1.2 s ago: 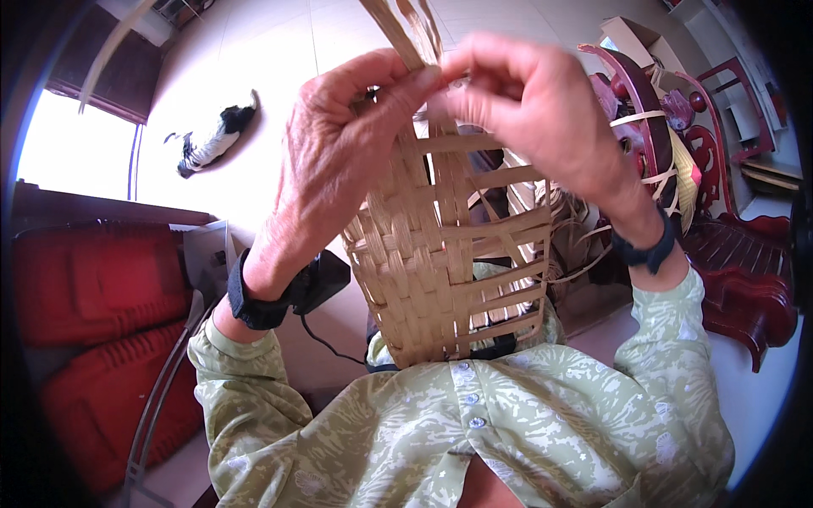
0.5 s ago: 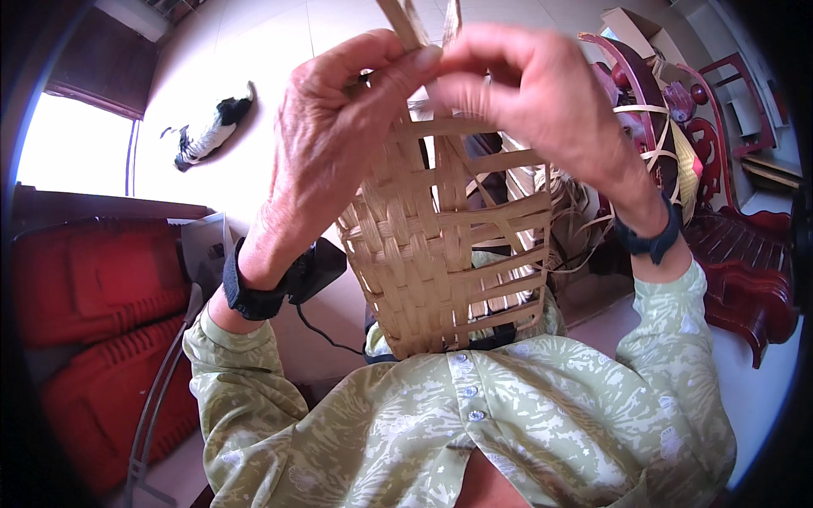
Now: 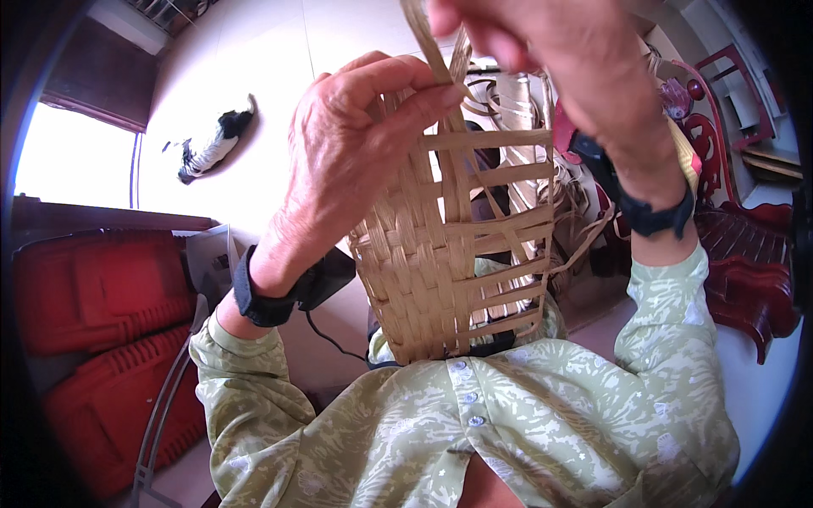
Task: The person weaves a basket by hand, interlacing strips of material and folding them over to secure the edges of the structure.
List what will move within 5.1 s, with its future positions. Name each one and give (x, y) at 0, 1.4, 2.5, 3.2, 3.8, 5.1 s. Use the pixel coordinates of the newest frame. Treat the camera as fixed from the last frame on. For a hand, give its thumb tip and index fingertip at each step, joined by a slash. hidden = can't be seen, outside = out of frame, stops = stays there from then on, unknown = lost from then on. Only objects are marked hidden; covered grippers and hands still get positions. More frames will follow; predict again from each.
long tan weaving strip: (429, 51) (403, 66) (409, 63) (377, 50) (421, 53) (425, 65)
left hand: (450, 105)/(439, 86) (416, 93)/(416, 97) (425, 94)/(424, 91) (409, 79)/(407, 81) (431, 85)/(428, 74) (446, 120)/(440, 99)
right hand: outside (455, 124)/(450, 120) (449, 120)/(444, 114) (426, 113)/(437, 112) (439, 92)/(446, 94) outside/(403, 6)

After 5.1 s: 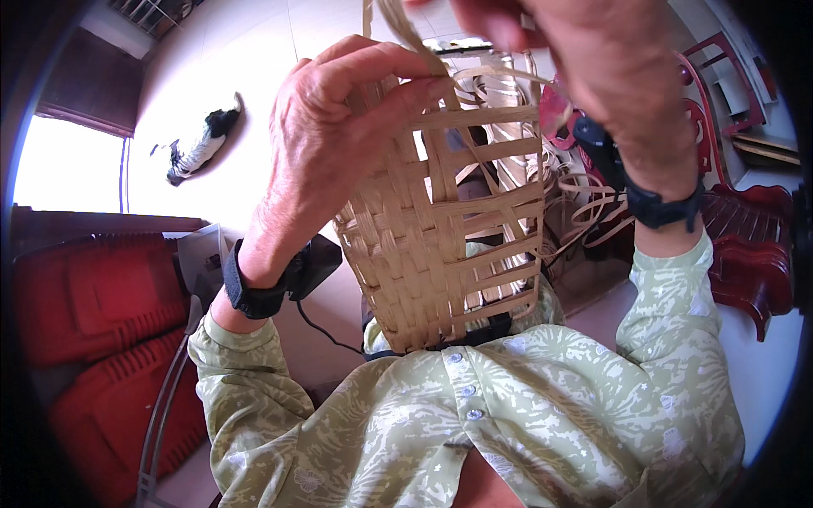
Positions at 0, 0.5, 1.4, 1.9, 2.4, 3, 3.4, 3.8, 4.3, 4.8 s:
long tan weaving strip: (413, 38) (434, 51) (404, 50) (396, 43) (399, 37) (415, 90) (421, 47) (426, 63) (413, 85) (378, 38)
left hand: (434, 95)/(429, 75) (438, 96)/(428, 79) (412, 79)/(410, 68) (411, 69)/(407, 65) (375, 66)/(381, 42) (382, 62)/(391, 50) (386, 78)/(393, 55) (412, 77)/(411, 47) (370, 68)/(376, 47) (369, 70)/(374, 49)
right hand: outside outside (443, 104)/(445, 94) (434, 91)/(446, 95) (447, 68)/(460, 96) (434, 71)/(436, 94) outside/(385, 8) outside/(412, 23) (417, 56)/(410, 69) (419, 77)/(426, 101)

